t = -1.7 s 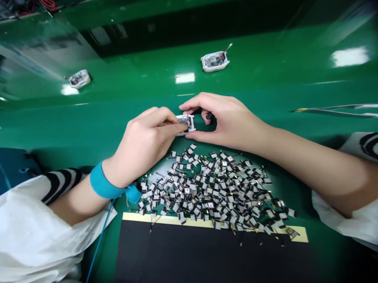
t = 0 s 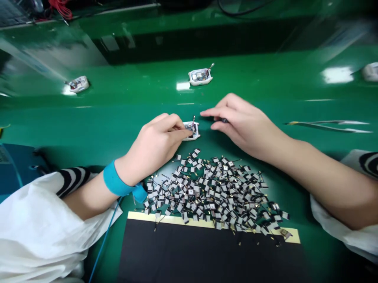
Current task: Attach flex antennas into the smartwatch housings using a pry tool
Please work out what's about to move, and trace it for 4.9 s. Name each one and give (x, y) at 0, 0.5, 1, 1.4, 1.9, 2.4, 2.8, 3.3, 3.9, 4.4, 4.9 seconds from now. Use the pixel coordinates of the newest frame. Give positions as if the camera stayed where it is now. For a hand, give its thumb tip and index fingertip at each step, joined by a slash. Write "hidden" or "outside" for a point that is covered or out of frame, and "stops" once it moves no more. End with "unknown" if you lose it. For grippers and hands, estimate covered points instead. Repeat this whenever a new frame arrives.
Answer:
white smartwatch housing: (190, 130) (190, 131) (189, 131) (188, 132) (189, 132) (188, 132) (188, 133) (188, 132) (185, 134) (186, 138) (184, 135)
black pry tool: (224, 120) (214, 129) (203, 119) (208, 121) (207, 124) (203, 129) (204, 128) (203, 126) hidden hidden hidden
left hand: (188, 136)/(192, 135) (187, 137)/(191, 135) (186, 136)/(190, 137) (186, 136)/(190, 137) (187, 135)/(189, 137) (185, 135)/(184, 140) (184, 136)/(185, 141) (184, 135)/(187, 139) (187, 144)/(194, 138) (181, 148)/(186, 113) (185, 146)/(186, 109)
right hand: (210, 125)/(201, 118) (212, 134)/(204, 129) (197, 126)/(203, 126) (200, 129)/(208, 130) (198, 131)/(209, 133) (194, 133)/(208, 140) (195, 133)/(212, 140) (192, 133)/(211, 137) (209, 119)/(208, 128) (188, 127)/(183, 131) (186, 135)/(183, 136)

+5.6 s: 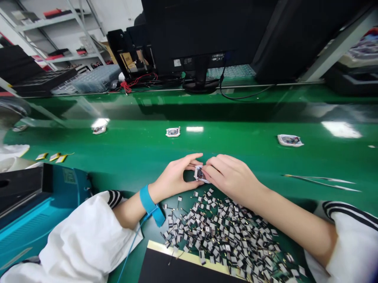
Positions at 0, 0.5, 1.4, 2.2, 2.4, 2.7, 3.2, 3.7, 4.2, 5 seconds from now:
white smartwatch housing: (202, 174) (204, 174) (199, 171) (201, 176) (197, 176) (162, 142) (136, 137) stops
white smartwatch housing: (173, 132) (173, 132) (173, 132) (173, 132) (173, 132) (173, 132) (158, 133) (201, 173) (204, 170) (204, 166)
left hand: (202, 184)/(205, 156) (203, 184)/(204, 157) (202, 182)/(200, 159) (202, 186)/(200, 159) (203, 187)/(200, 161) (168, 149)/(158, 136) (139, 136)/(135, 129) (175, 203)/(188, 210) (193, 175)/(201, 171) (197, 171)/(202, 167)
right hand: (206, 170)/(208, 173) (208, 169)/(201, 168) (202, 171)/(205, 171) (198, 170)/(202, 170) (195, 171)/(198, 172) (187, 139)/(180, 129) (161, 137)/(166, 132) (204, 180)/(201, 164) (206, 165)/(206, 166) (201, 175)/(200, 160)

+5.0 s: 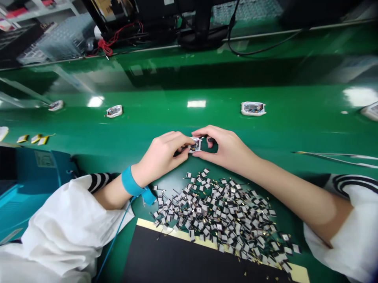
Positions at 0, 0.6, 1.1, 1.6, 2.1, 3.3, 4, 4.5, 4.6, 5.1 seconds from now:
right hand: (194, 154)/(193, 137) (196, 154)/(194, 141) (196, 154)/(193, 141) (195, 154)/(194, 143) (195, 154)/(194, 143) (196, 155)/(194, 143) (197, 155)/(195, 143) (197, 154)/(194, 143) (197, 153)/(194, 143) (200, 147)/(196, 138)

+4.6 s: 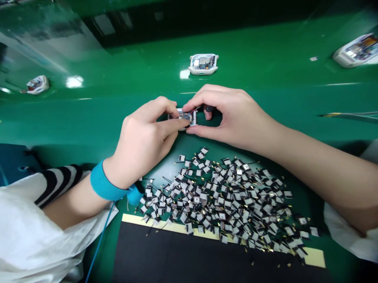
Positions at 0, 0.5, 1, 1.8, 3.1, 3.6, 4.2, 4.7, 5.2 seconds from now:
white smartwatch housing: (185, 119) (184, 118) (184, 120) (182, 123) (192, 132) (187, 126) (186, 128) (187, 130) (187, 134)
black pry tool: (209, 108) (213, 103) (226, 96) (199, 115) hidden hidden hidden hidden hidden
left hand: (182, 125)/(190, 124) (181, 125)/(189, 126) (182, 124)/(189, 127) (182, 127)/(186, 133) (181, 137)/(183, 85) (187, 140)/(189, 89) (187, 141)/(188, 92) (187, 143)/(190, 95) (192, 149)/(190, 94)
right hand: (189, 129)/(185, 115) (192, 119)/(187, 106) (212, 113)/(208, 98) (189, 120)/(187, 125) (196, 123)/(193, 120) (198, 126)/(199, 127) (189, 128)/(194, 125) (191, 123)/(194, 125) (185, 125)/(190, 127)

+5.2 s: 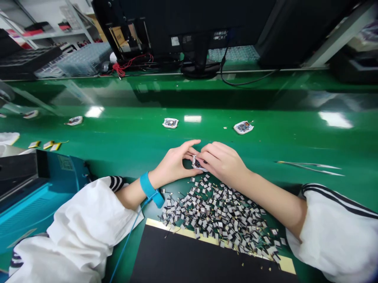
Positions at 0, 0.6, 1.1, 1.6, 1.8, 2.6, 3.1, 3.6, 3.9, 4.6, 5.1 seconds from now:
white smartwatch housing: (200, 164) (198, 159) (197, 158) (196, 158) (196, 157) (195, 161) (127, 118) (131, 126) stops
white smartwatch housing: (170, 123) (170, 123) (170, 123) (170, 123) (170, 123) (170, 123) (170, 123) (194, 149) (200, 159) (199, 157) (203, 156)
left hand: (202, 173)/(203, 143) (202, 168)/(199, 141) (203, 170)/(198, 145) (199, 168)/(193, 145) (199, 168)/(194, 144) (200, 170)/(196, 144) (137, 125)/(127, 117) (153, 137)/(157, 128) (190, 185)/(199, 187) (196, 164)/(199, 163) (198, 159)/(201, 159)
right hand: (200, 158)/(201, 160) (201, 152)/(197, 155) (197, 153)/(200, 155) (202, 156)/(194, 154) (203, 155)/(196, 156) (193, 157)/(195, 156) (163, 127)/(165, 114) (196, 154)/(195, 144) (204, 166)/(200, 149) (202, 158)/(200, 160) (204, 165)/(199, 147)

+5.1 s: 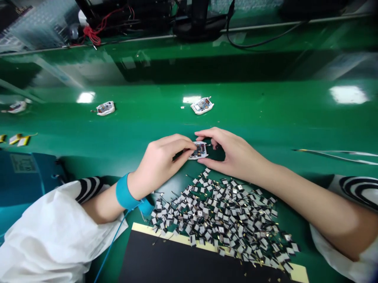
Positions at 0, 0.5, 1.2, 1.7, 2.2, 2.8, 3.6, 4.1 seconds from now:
white smartwatch housing: (198, 150) (203, 152) (211, 154) (212, 154) (211, 155) (210, 155) (210, 156) (196, 155)
right hand: (200, 159)/(195, 136) (200, 158)/(195, 140) (200, 158)/(197, 142) (200, 158)/(197, 142) (200, 159)/(197, 142) (199, 159)/(197, 142) (218, 142)/(208, 146) (245, 178)/(225, 171)

